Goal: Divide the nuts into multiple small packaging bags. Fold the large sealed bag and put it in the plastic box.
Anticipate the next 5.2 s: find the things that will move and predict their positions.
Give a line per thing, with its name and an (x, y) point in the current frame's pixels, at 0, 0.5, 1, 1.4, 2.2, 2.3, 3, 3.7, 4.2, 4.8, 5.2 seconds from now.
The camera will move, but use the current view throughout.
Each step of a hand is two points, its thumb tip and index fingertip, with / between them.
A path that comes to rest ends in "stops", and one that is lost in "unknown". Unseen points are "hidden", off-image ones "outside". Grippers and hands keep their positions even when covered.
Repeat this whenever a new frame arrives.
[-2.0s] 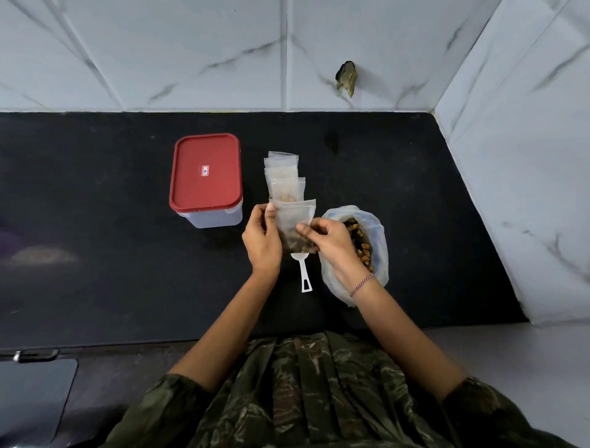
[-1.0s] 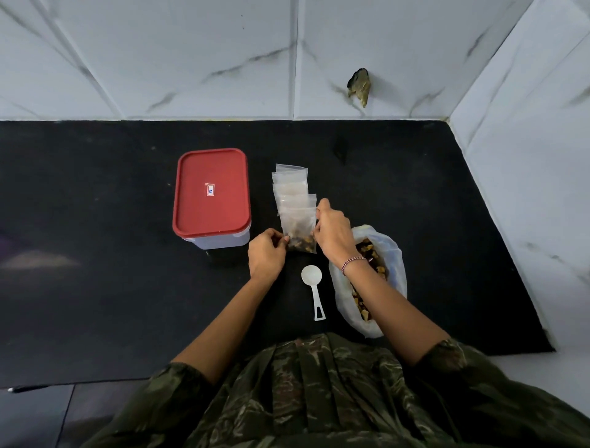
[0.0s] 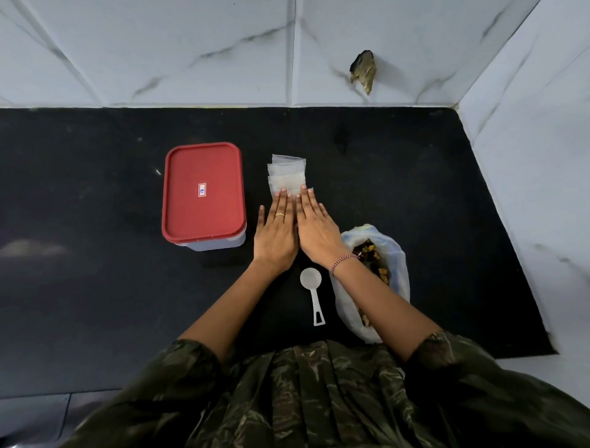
large blue-zip bag of nuts: (374, 279) (374, 279) (374, 279) (374, 279) (374, 279) (374, 279) (369, 282) (380, 282) (382, 277) (385, 270) (383, 261)
left hand: (299, 225)/(289, 192) (302, 227)/(286, 193) (302, 232)/(286, 201) (331, 254)/(316, 222) (340, 266)/(330, 237) (339, 265)/(327, 236) (330, 290)/(336, 276) (358, 288)/(355, 279) (357, 273)/(345, 265) (356, 285)/(368, 271) (380, 278)/(366, 258)
right hand: (299, 219)/(300, 189) (299, 216)/(299, 184) (312, 232)/(320, 199) (339, 253)/(348, 219) (360, 263)/(363, 228) (359, 261)/(361, 226) (411, 282)/(396, 284) (419, 291)/(414, 275) (403, 293)/(408, 279) (413, 278)/(420, 266) (399, 281)/(418, 246)

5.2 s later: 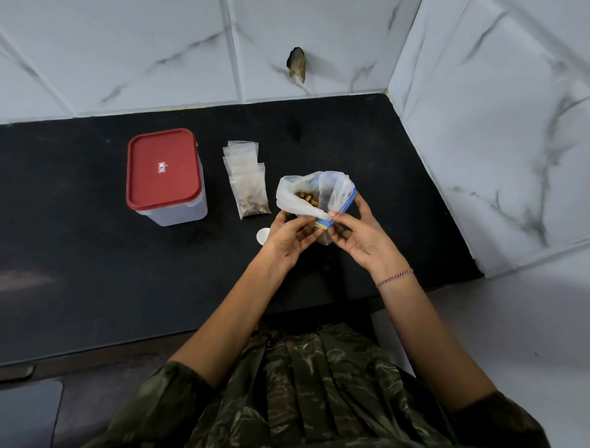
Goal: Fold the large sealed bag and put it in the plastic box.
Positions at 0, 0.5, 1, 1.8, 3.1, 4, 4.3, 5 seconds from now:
large blue-zip bag of nuts: (317, 203) (318, 213) (328, 228) (332, 199) (313, 187) (314, 181) (320, 185) (315, 182)
left hand: (315, 216)/(306, 206) (313, 231)/(297, 213) (269, 205)/(289, 212) (303, 180)/(308, 194) (306, 177)/(312, 169) (281, 182)/(297, 198) (298, 223)/(304, 215) (307, 198)/(294, 189)
right hand: (328, 213)/(344, 189) (348, 219)/(341, 193) (351, 212)/(340, 223) (336, 186)/(326, 188) (323, 167)/(337, 153) (321, 201)/(342, 195) (326, 225)/(334, 223) (329, 206)/(339, 187)

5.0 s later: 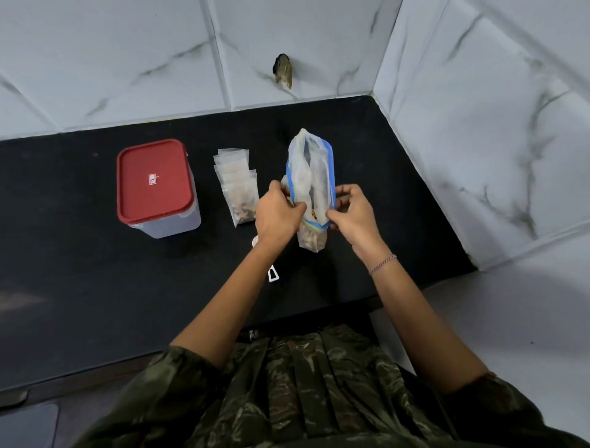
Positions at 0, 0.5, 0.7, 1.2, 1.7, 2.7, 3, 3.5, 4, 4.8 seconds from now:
large blue-zip bag of nuts: (310, 189) (313, 200) (312, 200) (312, 189) (304, 192) (301, 186) (299, 180) (305, 176) (303, 173) (295, 187)
left hand: (300, 203)/(288, 194) (286, 182)/(283, 186) (291, 182)/(293, 194) (278, 165)/(278, 155) (295, 127)/(297, 145) (287, 122)/(280, 112) (284, 179)/(269, 174) (286, 197)/(275, 184) (291, 131)/(293, 133) (323, 238)/(300, 244)
right hand: (323, 209)/(332, 190) (323, 186)/(332, 185) (321, 166)/(317, 178) (339, 148)/(334, 135) (309, 120)/(307, 145) (307, 124)/(305, 116) (307, 177)/(326, 153) (311, 210)/(322, 196) (317, 146)/(327, 128) (304, 183)/(312, 178)

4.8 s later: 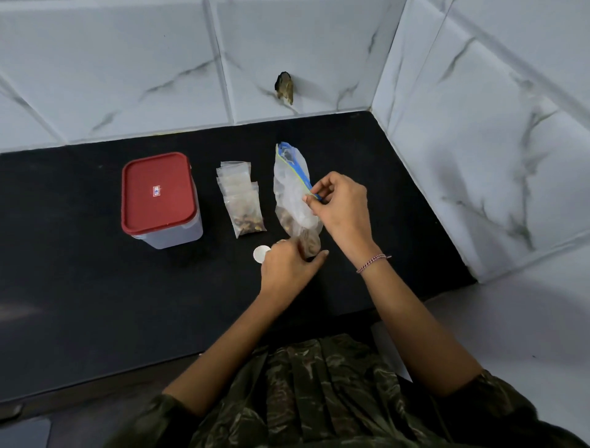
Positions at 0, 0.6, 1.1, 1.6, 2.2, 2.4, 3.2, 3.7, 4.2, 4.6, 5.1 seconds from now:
large blue-zip bag of nuts: (296, 200) (294, 187) (297, 189) (303, 191) (318, 170) (318, 164) (318, 177) (311, 174) (320, 176) (324, 178) (314, 183)
left hand: (324, 250)/(301, 256) (298, 238)/(289, 248) (321, 233)/(291, 232) (289, 177)/(283, 163) (293, 148)/(292, 152) (282, 135)/(281, 133) (378, 122)/(368, 111) (371, 120)/(361, 119) (379, 126)/(376, 116) (319, 160)/(312, 116) (303, 146)/(301, 159)
right hand: (305, 196)/(313, 191) (301, 183)/(312, 182) (295, 146)/(299, 142) (323, 106)/(323, 121) (360, 101)/(358, 100) (380, 118)/(372, 104) (388, 121)/(407, 104) (362, 195)/(359, 188) (366, 176)/(370, 169) (372, 156)/(390, 148) (319, 178)/(329, 143)

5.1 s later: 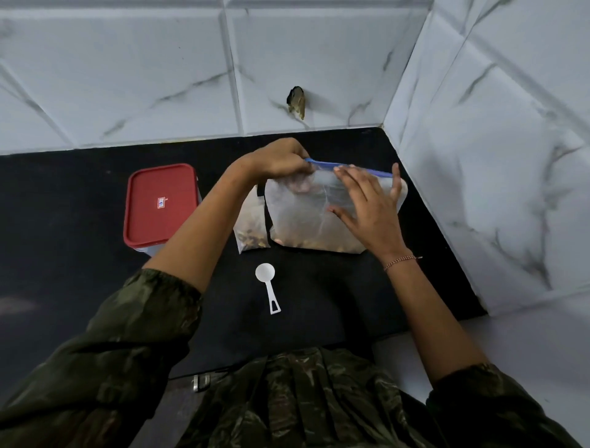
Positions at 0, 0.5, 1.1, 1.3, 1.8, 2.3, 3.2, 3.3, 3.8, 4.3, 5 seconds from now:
large blue-zip bag of nuts: (323, 207) (326, 220) (317, 238) (318, 241) (317, 241) (319, 245) stops
clear plastic box: (150, 249) (150, 249) (150, 249) (150, 249) (150, 249) (150, 249) (150, 249) (150, 249) (150, 249) (150, 249) (182, 276)
red plastic lid: (161, 204) (161, 204) (161, 204) (161, 204) (161, 204) (161, 204) (161, 204) (161, 204) (161, 204) (161, 204) (181, 227)
left hand: (312, 167)/(310, 180) (329, 193)/(311, 187) (309, 219)/(298, 234) (308, 210)/(303, 212) (303, 223)/(298, 230) (316, 233)/(305, 240) (316, 233)/(311, 213) (315, 233)/(311, 209) (285, 220)/(279, 193) (146, 210)/(121, 188) (141, 245)/(140, 228)
right hand: (328, 201)/(340, 165) (341, 197)/(342, 202) (334, 236)/(331, 227) (331, 230)/(333, 231) (328, 233)/(326, 225) (323, 242)/(328, 246) (323, 230)/(325, 213) (323, 230)/(324, 210) (302, 212)/(306, 192) (199, 212)/(214, 195) (211, 241)/(219, 231)

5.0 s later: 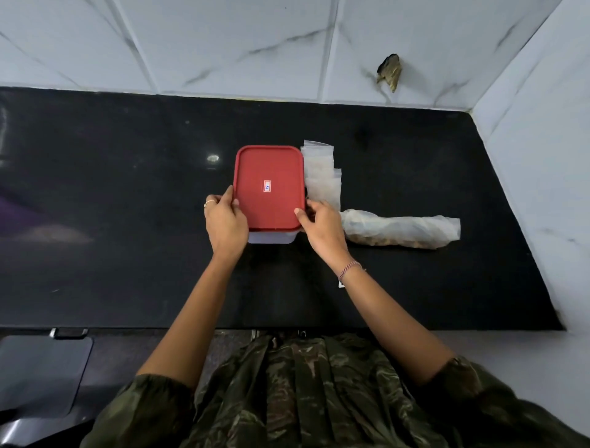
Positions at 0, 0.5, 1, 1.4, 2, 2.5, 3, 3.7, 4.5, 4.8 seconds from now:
clear plastic box: (272, 236) (272, 259) (271, 248) (270, 247) (269, 228) (278, 223) stops
red plastic lid: (268, 188) (272, 212) (270, 213) (268, 213) (257, 183) (255, 135) (257, 129) (246, 143) (261, 151) (261, 151)
left hand: (230, 199)/(228, 182) (235, 220)/(229, 205) (233, 236)/(239, 223) (235, 244)/(239, 225) (240, 234)/(237, 218) (238, 239)/(238, 225) (223, 147)/(220, 143) (221, 163)/(213, 162) (255, 132)/(240, 111) (309, 147)/(296, 121)
right hand: (296, 206)/(301, 198) (296, 229)/(322, 198) (239, 251)/(252, 223) (235, 245)/(253, 225) (235, 167)/(252, 172) (262, 62)/(283, 65) (303, 97)/(298, 118) (290, 146)/(292, 142) (283, 136)/(287, 120) (320, 156)/(324, 137)

